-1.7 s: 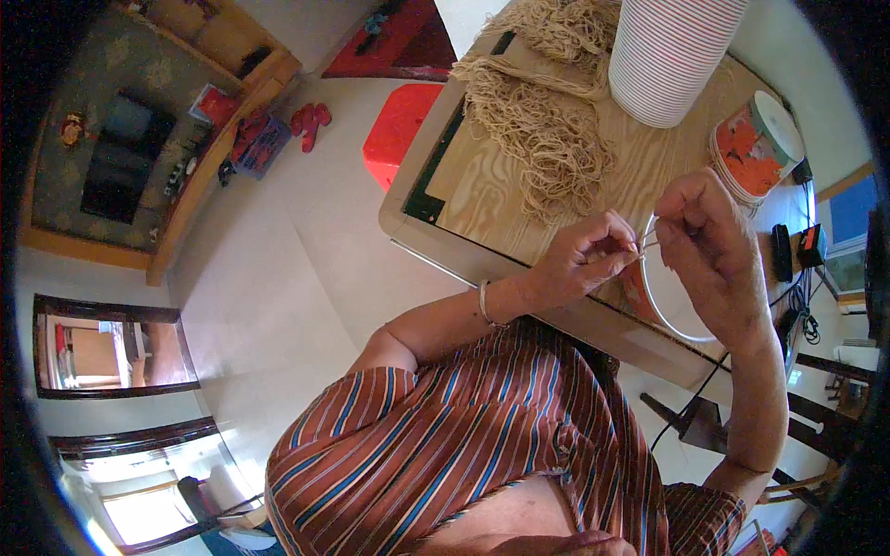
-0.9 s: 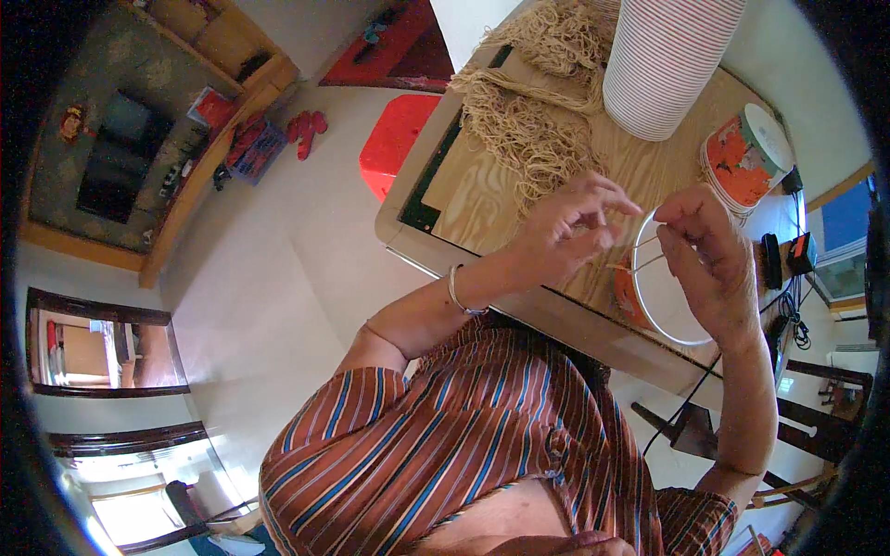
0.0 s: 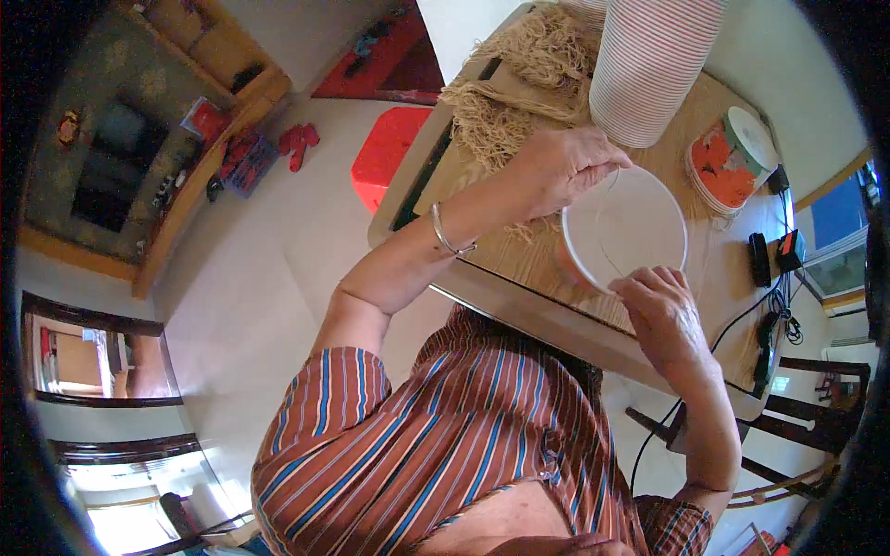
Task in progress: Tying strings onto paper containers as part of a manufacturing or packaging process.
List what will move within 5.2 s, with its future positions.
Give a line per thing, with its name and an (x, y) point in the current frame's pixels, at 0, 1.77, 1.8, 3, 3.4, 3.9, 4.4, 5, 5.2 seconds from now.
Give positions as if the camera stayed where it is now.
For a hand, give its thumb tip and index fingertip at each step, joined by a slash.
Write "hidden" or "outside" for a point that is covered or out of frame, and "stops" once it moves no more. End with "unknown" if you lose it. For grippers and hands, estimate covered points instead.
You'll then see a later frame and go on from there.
orange paper bucket with white interior: (622, 234) (637, 246) (638, 246) (643, 236) stops
piece of beige twine: (606, 229) (633, 214) (634, 214) (637, 208) (635, 210) (635, 208) (637, 204) (629, 228) (627, 231)
left hand: (612, 174)/(625, 162) (625, 209)/(630, 193) (630, 211)/(634, 194) (636, 196)/(620, 191) (634, 195)/(622, 192) (629, 197)/(624, 193) (624, 202)/(620, 192) (615, 186)/(619, 178) (597, 175)/(602, 170)
right hand: (631, 305)/(621, 290) (645, 209)/(644, 181) (639, 206)/(639, 177) (643, 205)/(641, 213) (639, 209)/(642, 216) (643, 205)/(639, 212) (643, 208)/(647, 211) (638, 208)/(634, 213) (636, 209)/(632, 217)

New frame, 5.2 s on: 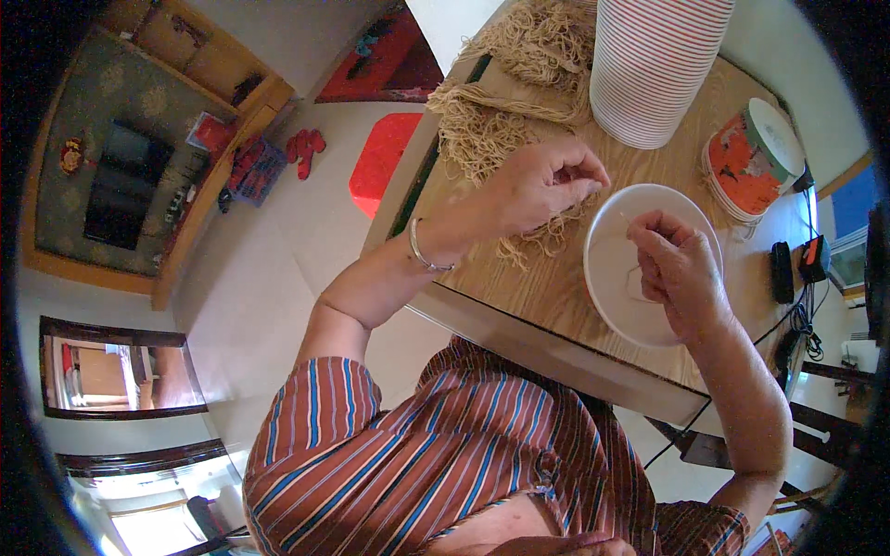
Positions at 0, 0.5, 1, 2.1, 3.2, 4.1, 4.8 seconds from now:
orange paper bucket with white interior: (648, 265) (650, 268) (651, 267) (651, 267) (648, 267) (648, 246) (650, 247)
piece of beige twine: (627, 256) (614, 241) (610, 237) (603, 226) (606, 234) (617, 232) (618, 263)
left hand: (593, 190)/(599, 183) (588, 214)/(601, 203) (587, 215)/(600, 205) (589, 216)/(590, 207) (618, 213)/(616, 201) (621, 207)/(628, 193) (605, 280)/(607, 266)
right hand: (637, 230)/(633, 238) (624, 231)/(620, 239) (619, 229)/(616, 234) (612, 220)/(610, 230) (613, 244)/(610, 220) (611, 245)/(632, 248) (614, 239)/(622, 265)

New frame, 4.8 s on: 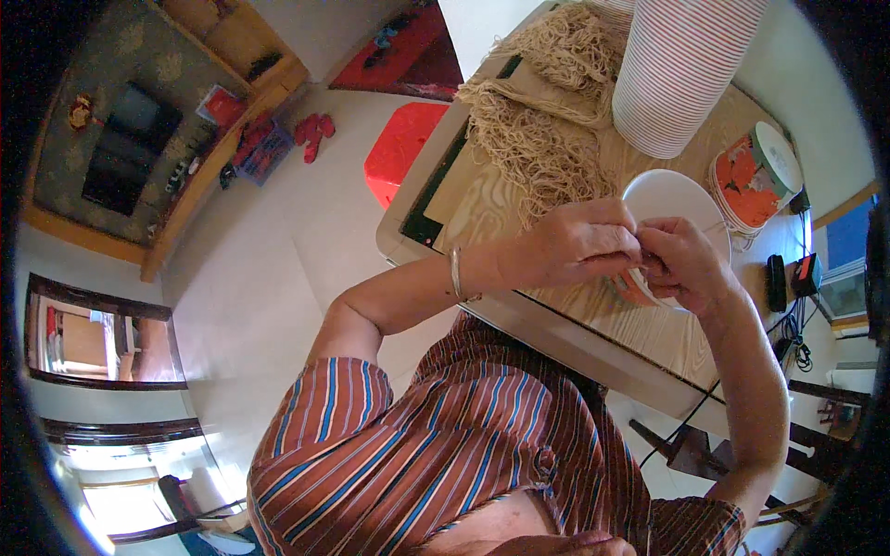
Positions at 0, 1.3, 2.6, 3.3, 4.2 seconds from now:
orange paper bucket with white interior: (670, 239) (669, 241) (667, 243) (668, 249) (672, 260)
piece of beige twine: (640, 253) (625, 234) (625, 227) (622, 236) (626, 234)
left hand: (628, 268)/(631, 254) (616, 240)/(614, 233) (616, 234)/(616, 234) (619, 235)/(621, 237) (618, 244)/(621, 237)
right hand: (635, 232)/(642, 256) (630, 234)/(633, 236) (630, 233)/(632, 228) (627, 232)/(631, 233) (631, 233)/(633, 238)

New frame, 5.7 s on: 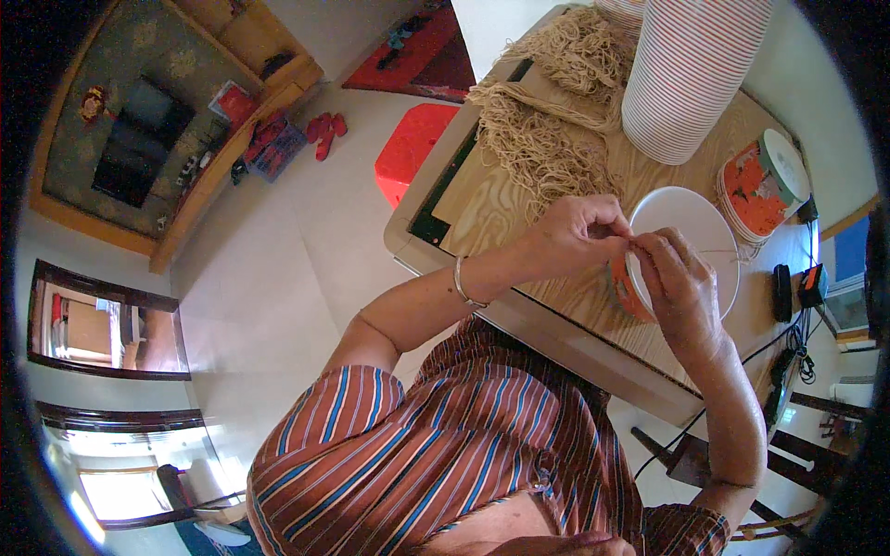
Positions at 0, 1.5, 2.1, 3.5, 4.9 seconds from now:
right hand: (645, 262)/(641, 245) (643, 254)/(643, 257) (637, 255)/(641, 241) (653, 234)/(652, 249) (647, 240)/(651, 237)

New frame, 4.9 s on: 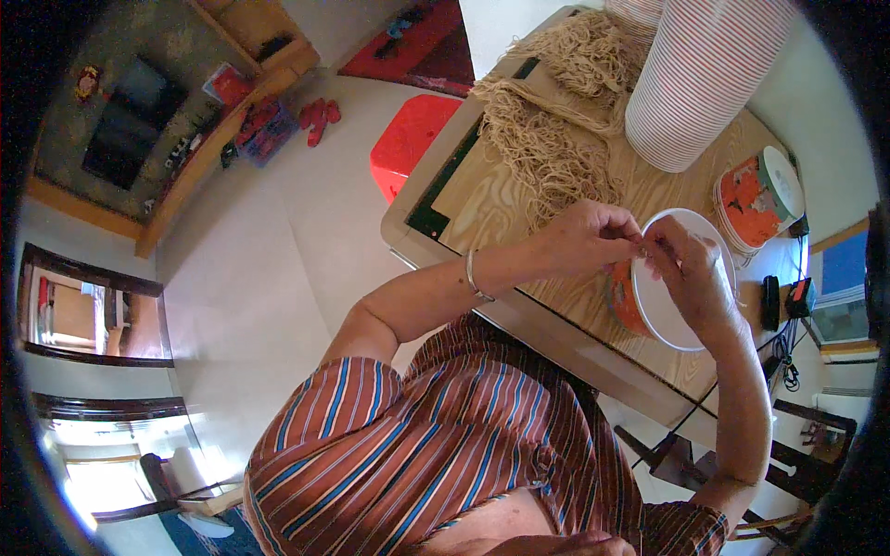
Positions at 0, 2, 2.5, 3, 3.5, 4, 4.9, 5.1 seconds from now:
orange paper bucket with white interior: (673, 279) (676, 285) (676, 286) (677, 288) (675, 291) (676, 295) (672, 308) (670, 308)
left hand: (634, 253)/(638, 250) (641, 254)/(643, 252) (638, 258)/(640, 253) (633, 265)/(634, 257) (631, 258)/(635, 244) (645, 270)/(646, 263) (621, 251)/(628, 234) (637, 261)/(638, 252)
right hand: (652, 247)/(656, 244) (659, 250)/(661, 247) (664, 248)/(668, 248) (670, 254)/(675, 255) (662, 252)/(669, 253) (664, 248)/(666, 236) (675, 241)/(673, 217) (671, 242)/(669, 215)

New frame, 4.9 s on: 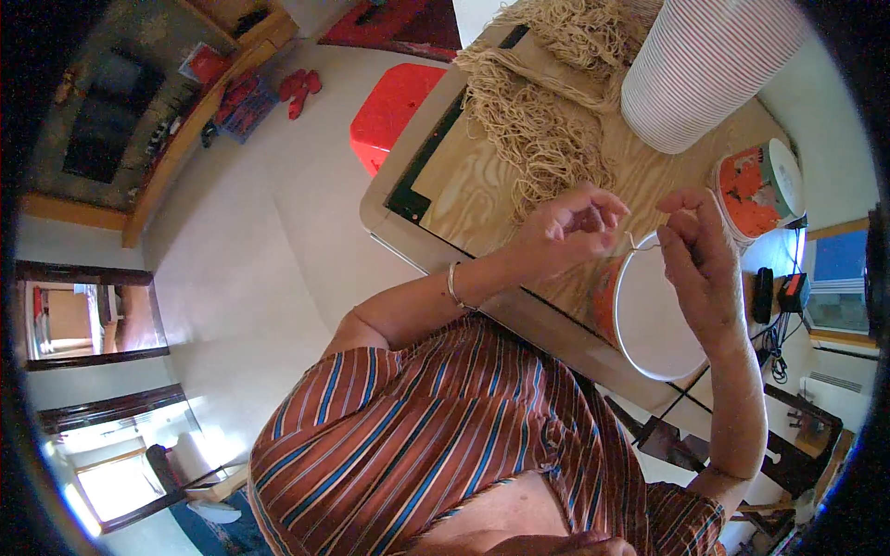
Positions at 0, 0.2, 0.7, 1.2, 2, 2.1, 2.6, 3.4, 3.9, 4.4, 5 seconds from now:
orange paper bucket with white interior: (659, 304) (658, 303) (658, 312) (660, 321) (657, 318) (659, 318) (669, 332) hidden (824, 158) (801, 164) (786, 176)
piece of beige twine: (642, 247) (645, 246) (649, 243) (685, 266) (715, 292) (722, 297) (710, 351) (836, 195) hidden hidden hidden
left hand: (609, 239)/(617, 220) (626, 250)/(627, 240) (621, 234)/(625, 221) (636, 254)/(634, 245) (628, 241)/(627, 239) (628, 243)/(627, 237) (630, 285)/(625, 276) (822, 115)/(833, 115) (789, 157)/(797, 153) (759, 167)/(767, 165) (738, 181)/(744, 177)
right hand: (667, 234)/(666, 209) (662, 235)/(662, 207) (670, 238)/(669, 218) (720, 294)/(727, 267) (692, 278)/(689, 275) (720, 278)/(717, 284) (713, 337)/(721, 340) (847, 204)/(849, 208) (807, 206)/(816, 209) (794, 217)/(801, 215) (788, 229)/(792, 223)

